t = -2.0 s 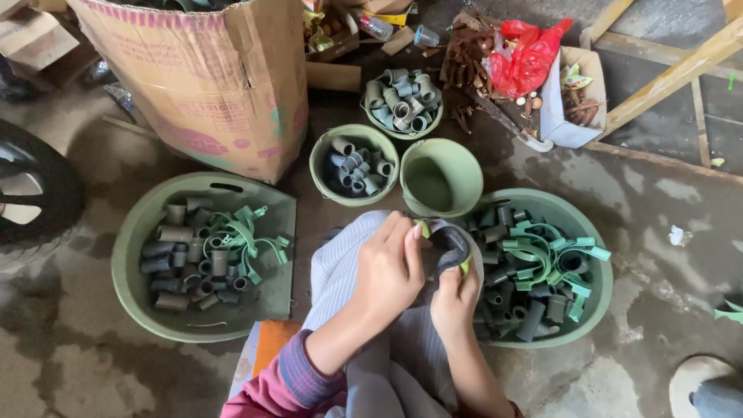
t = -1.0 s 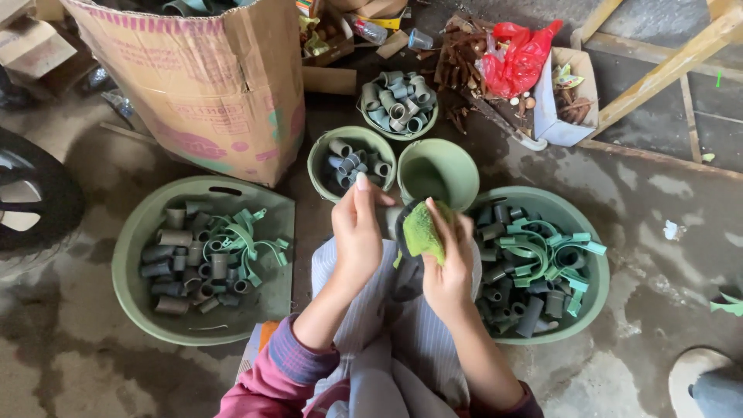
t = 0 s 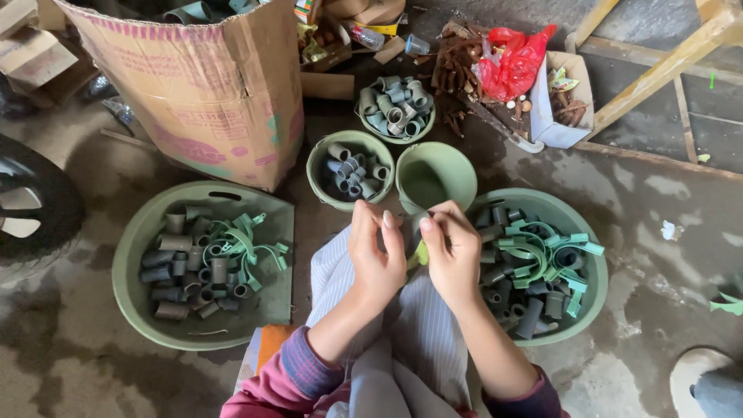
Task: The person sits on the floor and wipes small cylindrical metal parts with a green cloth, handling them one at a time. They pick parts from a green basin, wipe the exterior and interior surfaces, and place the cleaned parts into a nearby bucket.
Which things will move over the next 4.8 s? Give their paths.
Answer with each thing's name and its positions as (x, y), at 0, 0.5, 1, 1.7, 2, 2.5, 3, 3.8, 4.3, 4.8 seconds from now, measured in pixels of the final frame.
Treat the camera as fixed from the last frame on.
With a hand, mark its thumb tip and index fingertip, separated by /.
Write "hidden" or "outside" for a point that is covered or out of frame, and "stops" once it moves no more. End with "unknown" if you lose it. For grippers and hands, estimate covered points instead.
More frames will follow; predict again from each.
green and dark grey cloth: (419, 250) (419, 265) (440, 252) (430, 254) (429, 253) (441, 237) (453, 230) (427, 250) (441, 248) (439, 249)
grey threaded pipe fitting: (406, 230) (418, 224) (421, 234) (424, 222) (414, 221) (415, 226) (388, 227) (404, 233) (424, 220) (430, 221)
left hand: (384, 215)/(396, 231) (399, 205)/(401, 205) (426, 259)/(421, 223) (426, 238)/(399, 194) (401, 224)/(391, 195) (423, 241)/(395, 205) (371, 219)/(365, 175) (389, 210)/(397, 223) (432, 251)/(405, 190) (422, 246)/(429, 229)
right hand: (425, 218)/(429, 241) (412, 246)/(439, 243) (456, 219)/(436, 230) (448, 235)/(436, 239) (406, 254)/(423, 244) (443, 222)/(444, 215) (460, 231)/(464, 207) (415, 245)/(435, 249) (440, 237)/(444, 231) (456, 226)/(451, 230)

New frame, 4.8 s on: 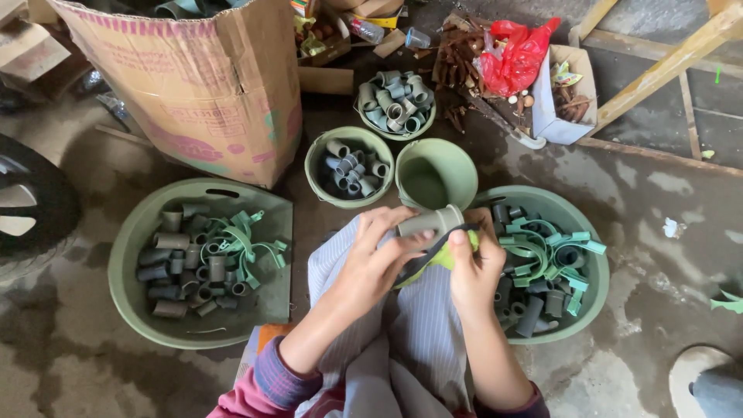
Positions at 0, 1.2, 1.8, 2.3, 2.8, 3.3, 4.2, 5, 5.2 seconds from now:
green and dark grey cloth: (439, 252) (424, 256) (431, 263) (427, 259) (437, 254) (406, 241) (409, 239) (408, 253) (415, 250)
grey threaded pipe fitting: (430, 224) (420, 223) (429, 234) (421, 227) (400, 227) (384, 236) (391, 233) stops
left hand: (421, 251)/(429, 233) (412, 246)/(394, 194) (419, 253)/(433, 227) (422, 252)/(406, 206) (385, 236)/(380, 205) (367, 235)/(387, 204) (377, 219)/(386, 215) (376, 220)/(399, 219) (364, 209)/(390, 207)
right hand: (456, 229)/(451, 232) (432, 238)/(439, 237) (454, 229)/(447, 234) (430, 243)/(434, 236) (475, 238)/(462, 265) (416, 251)/(409, 213) (413, 258)/(412, 219) (418, 279)/(402, 241) (419, 264)/(399, 255)

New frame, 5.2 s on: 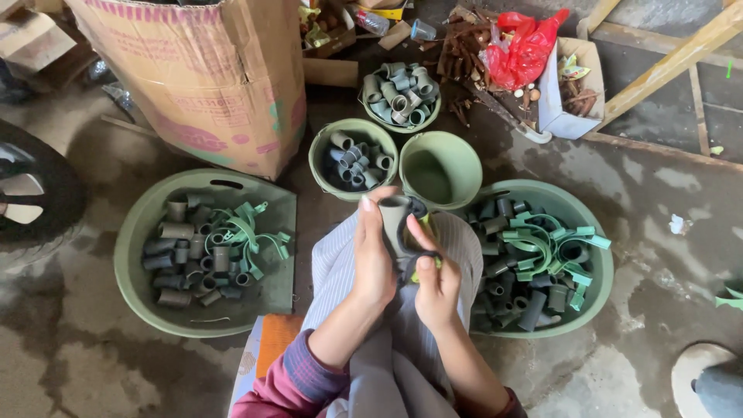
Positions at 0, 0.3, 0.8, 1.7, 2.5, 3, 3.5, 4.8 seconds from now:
green and dark grey cloth: (418, 238) (408, 241) (422, 241) (426, 231) (441, 225) (401, 250) (424, 244) (449, 233)
grey threaded pipe fitting: (396, 224) (397, 215) (401, 230) (405, 223) (402, 228) (384, 216) (398, 226) (413, 229)
left hand: (367, 197)/(393, 195) (373, 200)/(394, 209) (390, 212)/(409, 183) (405, 227)/(405, 178) (398, 236)/(389, 212) (352, 209)/(386, 206) (389, 209)/(394, 221) (397, 236)/(397, 220)
right hand: (422, 253)/(402, 243) (414, 267)/(405, 229) (429, 249)/(419, 270) (415, 257)/(432, 217) (437, 238)/(424, 245) (390, 246)/(391, 232) (402, 256)/(405, 217) (458, 222)/(443, 213)

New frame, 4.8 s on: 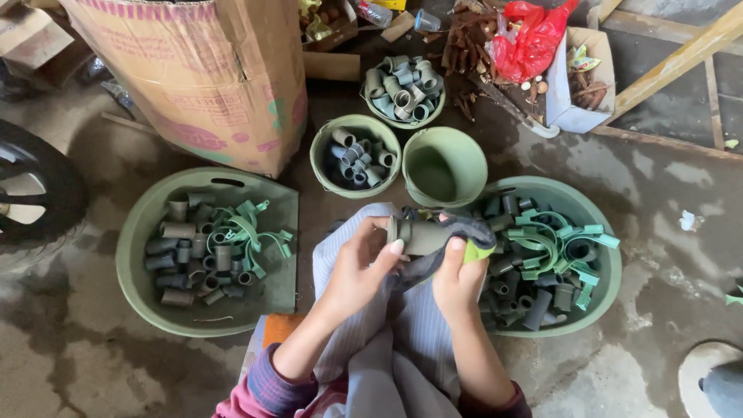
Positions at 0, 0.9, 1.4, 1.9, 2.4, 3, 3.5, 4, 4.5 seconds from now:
green and dark grey cloth: (453, 242) (407, 242) (420, 239) (412, 243) (463, 233) (445, 240) (410, 206) (386, 160) (382, 162)
grey threaded pipe fitting: (416, 237) (359, 230) (374, 252) (385, 266) (429, 234) (405, 214) (353, 153) (362, 128) (354, 137)
left hand: (399, 245)/(400, 227) (350, 231)/(360, 210) (378, 263)/(382, 241) (366, 234)/(375, 230) (414, 240)/(437, 203) (406, 233)/(402, 190) (333, 139)/(340, 130) (353, 124)/(347, 127) (352, 137)/(354, 131)
right hand: (463, 230)/(446, 221) (388, 278)/(390, 230) (424, 251)/(412, 224) (393, 285)/(395, 240) (455, 237)/(459, 224) (421, 234)/(420, 224) (414, 143)/(412, 156) (374, 135)/(375, 138) (373, 141)/(372, 144)

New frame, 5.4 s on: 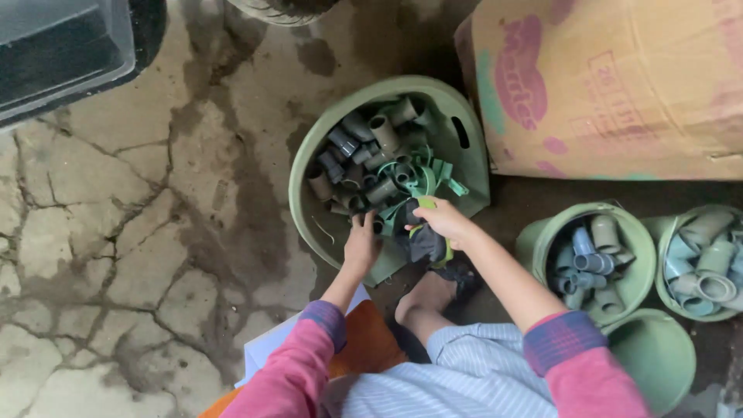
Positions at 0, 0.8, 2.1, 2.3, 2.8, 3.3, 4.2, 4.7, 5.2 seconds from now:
green and dark grey cloth: (427, 235) (600, 312) outside outside outside outside outside outside outside
grey threaded pipe fitting: (374, 224) (545, 271) outside outside outside outside outside outside outside
left hand: (379, 244)/(374, 213) (538, 275)/(530, 243) outside outside outside outside outside outside outside
right hand: (405, 216)/(404, 205) (609, 290)/(623, 261) outside outside outside outside outside outside outside

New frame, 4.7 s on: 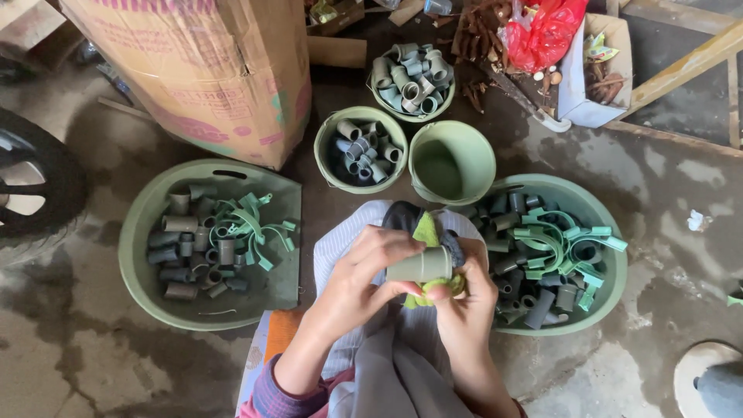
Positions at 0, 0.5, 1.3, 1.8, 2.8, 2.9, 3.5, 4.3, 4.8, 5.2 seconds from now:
green and dark grey cloth: (431, 251) (427, 245) (433, 260) (439, 269) (430, 247) (427, 241) (430, 266) (438, 257) (445, 251) (457, 251)
grey threaded pipe fitting: (419, 266) (416, 263) (421, 242) (445, 237) (402, 236) (397, 232) (415, 241) (417, 258) (429, 249) (443, 231)
left hand: (417, 288)/(419, 249) (401, 256)/(401, 260) (413, 243)/(413, 221) (426, 252)/(443, 245) (404, 228)/(397, 218) (400, 223)/(395, 217) (400, 238)/(400, 204) (398, 246)/(416, 254) (419, 231)/(422, 242) (451, 253)/(446, 221)
right hand: (432, 282)/(446, 287) (425, 289)/(446, 272) (420, 263)/(444, 250) (465, 248)/(453, 244) (407, 274)/(424, 229) (407, 271)/(404, 247) (427, 271)/(448, 218) (436, 253)/(455, 227) (443, 247)/(473, 216) (477, 232)/(506, 215)

